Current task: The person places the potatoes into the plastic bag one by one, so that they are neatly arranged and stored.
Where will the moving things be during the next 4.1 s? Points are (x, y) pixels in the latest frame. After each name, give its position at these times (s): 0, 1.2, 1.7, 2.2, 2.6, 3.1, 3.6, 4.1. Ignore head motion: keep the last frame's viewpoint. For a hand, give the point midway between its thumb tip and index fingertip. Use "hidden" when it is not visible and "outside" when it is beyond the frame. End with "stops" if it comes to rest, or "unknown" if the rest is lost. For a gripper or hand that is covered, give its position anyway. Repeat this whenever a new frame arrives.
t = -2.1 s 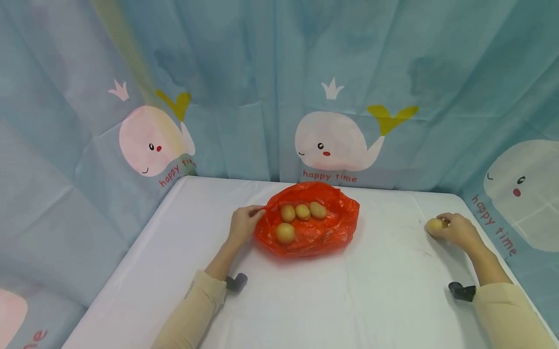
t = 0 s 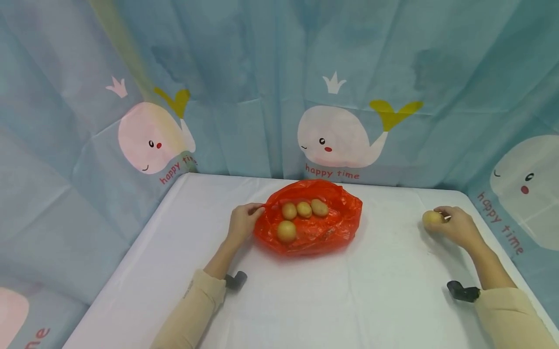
yellow potato: (431, 219) (411, 209) (402, 206) (393, 204) (387, 201) (377, 198) (362, 195) (350, 196)
right hand: (430, 218) (405, 208) (398, 206) (388, 204) (382, 201) (372, 198) (358, 196) (345, 197)

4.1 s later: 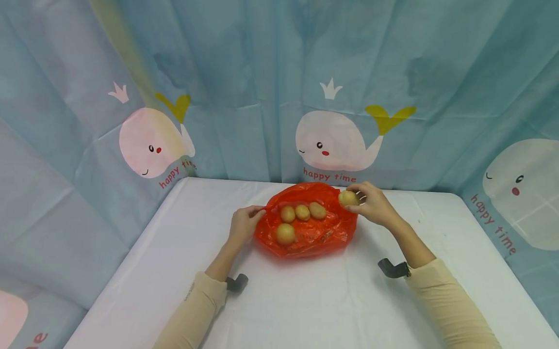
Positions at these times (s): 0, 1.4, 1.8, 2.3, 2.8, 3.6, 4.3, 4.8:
yellow potato: (348, 199) (314, 215) (310, 220) (308, 227) stops
right hand: (342, 200) (306, 217) (301, 222) (299, 230) (297, 229) (297, 228) (299, 229) (309, 222)

